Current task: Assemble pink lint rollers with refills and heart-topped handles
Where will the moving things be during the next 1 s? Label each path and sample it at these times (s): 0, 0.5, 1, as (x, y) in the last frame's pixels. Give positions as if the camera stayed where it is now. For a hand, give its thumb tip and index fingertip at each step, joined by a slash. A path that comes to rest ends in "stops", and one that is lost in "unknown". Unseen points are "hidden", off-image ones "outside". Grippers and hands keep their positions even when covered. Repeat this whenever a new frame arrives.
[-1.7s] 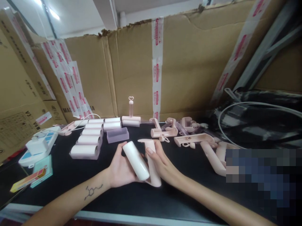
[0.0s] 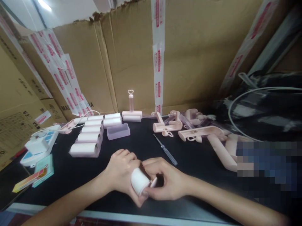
white lint roller refill: (139, 180) (139, 180) (135, 158)
pink lint roller frame: (149, 180) (149, 180) (140, 152)
left hand: (146, 203)/(135, 171) (145, 202)/(134, 171) (120, 144)/(142, 144)
right hand: (144, 192)/(162, 179) (145, 194)/(157, 186) (140, 160)/(135, 144)

